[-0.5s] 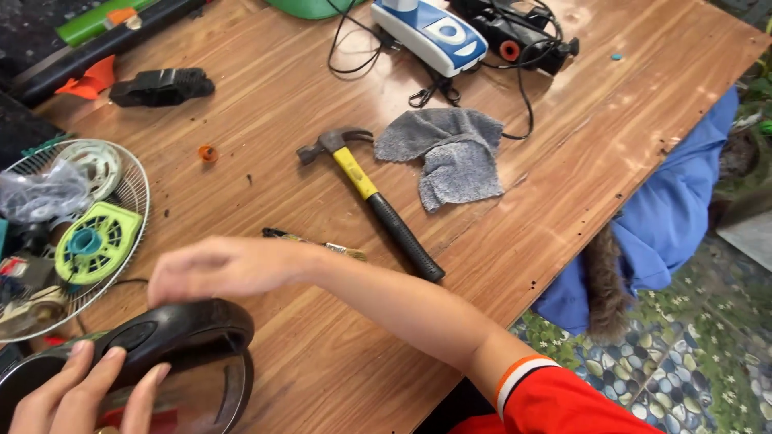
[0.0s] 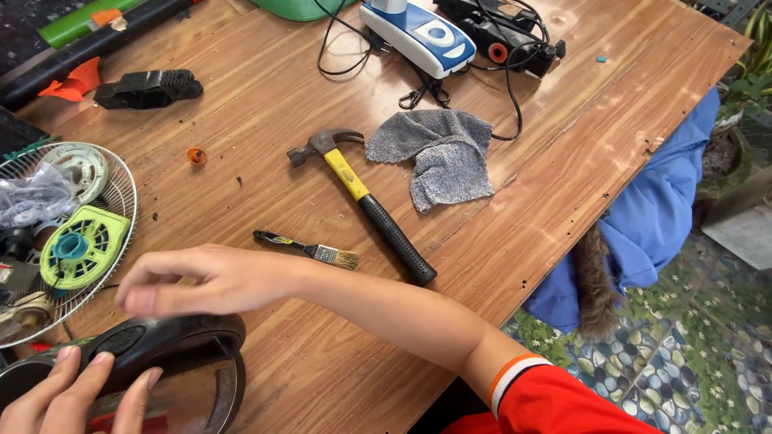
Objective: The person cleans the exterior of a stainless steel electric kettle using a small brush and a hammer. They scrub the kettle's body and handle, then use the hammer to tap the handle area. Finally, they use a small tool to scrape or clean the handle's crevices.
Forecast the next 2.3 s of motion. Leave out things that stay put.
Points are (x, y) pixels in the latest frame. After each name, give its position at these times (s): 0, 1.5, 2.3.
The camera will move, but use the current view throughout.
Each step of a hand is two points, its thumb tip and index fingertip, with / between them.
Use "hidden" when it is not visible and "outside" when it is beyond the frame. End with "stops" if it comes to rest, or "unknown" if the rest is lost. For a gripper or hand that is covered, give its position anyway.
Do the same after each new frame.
stainless steel electric kettle with black handle: (157, 398) (97, 432) (105, 429)
left hand: (152, 368)/(102, 357) (137, 379)/(92, 363) (139, 378)/(99, 361)
right hand: (142, 324)/(130, 308) (127, 324)/(105, 287) (126, 334)/(109, 289)

